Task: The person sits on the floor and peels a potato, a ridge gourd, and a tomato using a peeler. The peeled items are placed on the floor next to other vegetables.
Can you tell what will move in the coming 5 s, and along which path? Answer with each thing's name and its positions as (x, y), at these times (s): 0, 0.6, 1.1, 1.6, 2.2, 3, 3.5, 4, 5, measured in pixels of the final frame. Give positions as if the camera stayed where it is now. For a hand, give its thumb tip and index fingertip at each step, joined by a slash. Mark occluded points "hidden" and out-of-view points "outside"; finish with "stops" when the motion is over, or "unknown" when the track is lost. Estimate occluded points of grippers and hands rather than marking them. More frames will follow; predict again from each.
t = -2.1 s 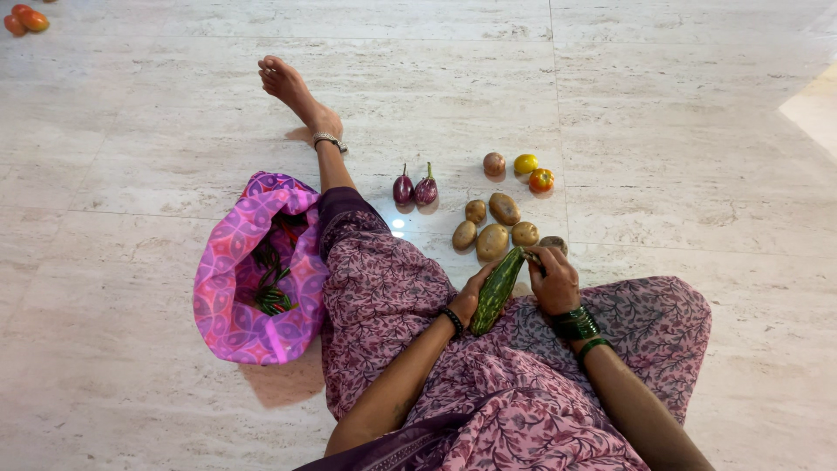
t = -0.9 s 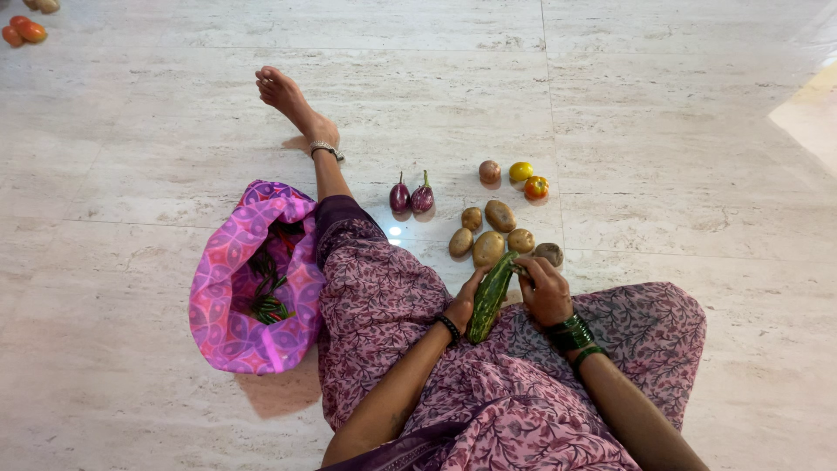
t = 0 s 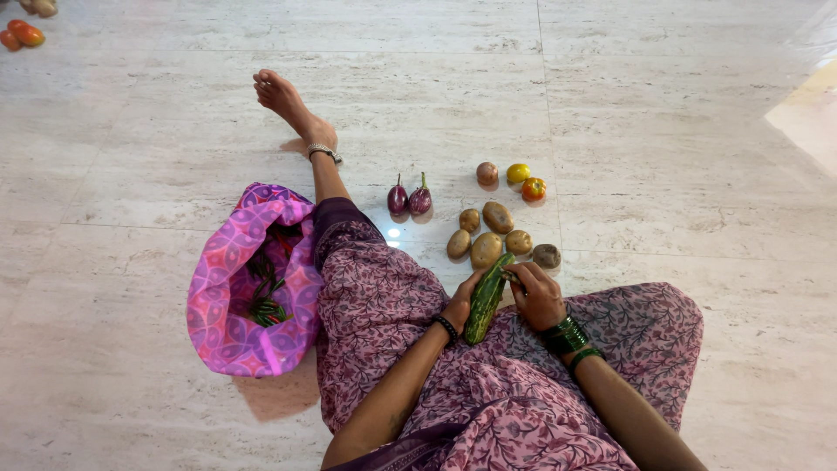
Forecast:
small metal peeler: (511, 277) (516, 275) (513, 273) (527, 266) (509, 280) (504, 284) (516, 276) (525, 269) (511, 278)
right hand: (512, 280)/(508, 267) (516, 277)/(513, 264) (515, 276)/(511, 264) (527, 267)/(525, 255) (512, 282)/(507, 269) (509, 285)/(500, 272) (516, 277)/(516, 266) (523, 270)/(522, 261) (514, 279)/(512, 269)

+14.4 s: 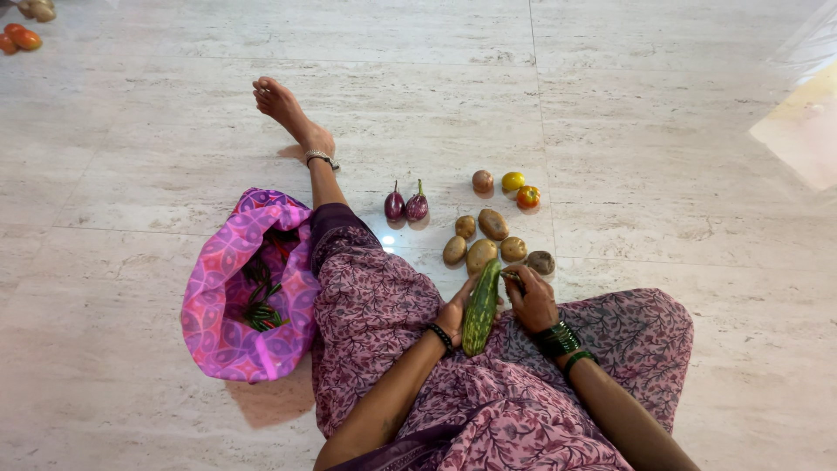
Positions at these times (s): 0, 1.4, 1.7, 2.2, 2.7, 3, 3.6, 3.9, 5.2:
green striped gourd: (481, 307) (443, 281) (458, 290) (464, 292) (471, 299) stops
small metal peeler: (511, 277) (468, 318) (489, 302) (489, 300) (485, 302) (495, 291) (508, 277) (484, 298) (496, 285)
left hand: (475, 284)/(487, 267) (426, 262)/(445, 256) (442, 266)/(463, 265) (450, 267)/(469, 270) (461, 270)/(480, 278) (462, 272)/(484, 279) (466, 277)/(481, 274) stops
right hand: (508, 280)/(508, 269) (479, 321)/(466, 302) (493, 303)/(484, 288) (495, 302)/(486, 290) (491, 305)/(482, 283) (509, 293)/(498, 269) (511, 283)/(510, 265) (494, 302)/(481, 287) (499, 288)/(499, 276)

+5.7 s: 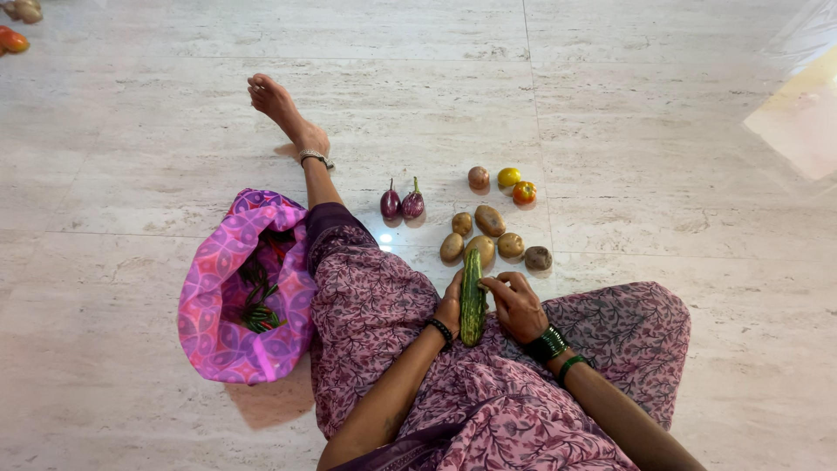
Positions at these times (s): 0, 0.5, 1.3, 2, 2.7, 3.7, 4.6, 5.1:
small metal peeler: (485, 288) (484, 296) (504, 288) (484, 302) (486, 302) (484, 296) (488, 292) (476, 305)
right hand: (496, 291)/(485, 278) (485, 300)/(481, 282) (504, 290)/(497, 272) (487, 297)/(481, 285) (491, 299)/(482, 282) (489, 296)/(477, 280) (494, 296)/(483, 275) (485, 310)/(471, 290)

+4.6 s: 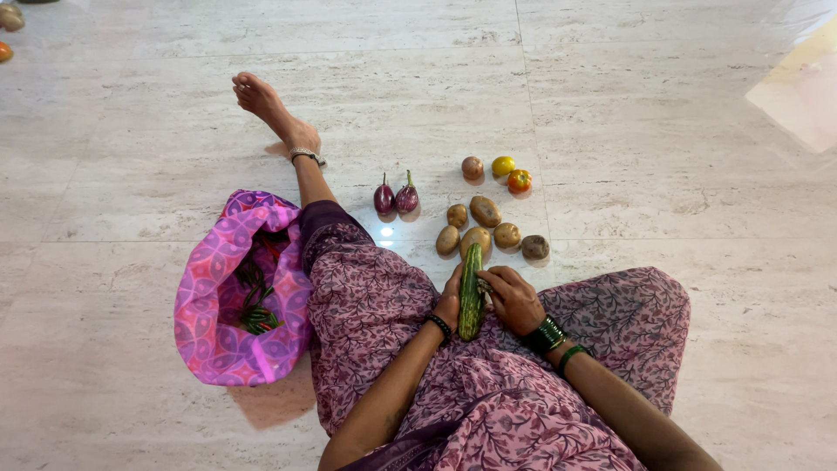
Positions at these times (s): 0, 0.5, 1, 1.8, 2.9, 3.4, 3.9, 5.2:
small metal peeler: (485, 287) (473, 300) (487, 285) (489, 281) (476, 300) (489, 279) (478, 295) (482, 283)
right hand: (491, 290)/(480, 270) (483, 305)/(468, 285) (493, 288)/(481, 270) (497, 284)/(485, 265) (483, 307)/(469, 284) (499, 283)/(487, 264) (490, 296)/(476, 279) (489, 289)/(482, 274)

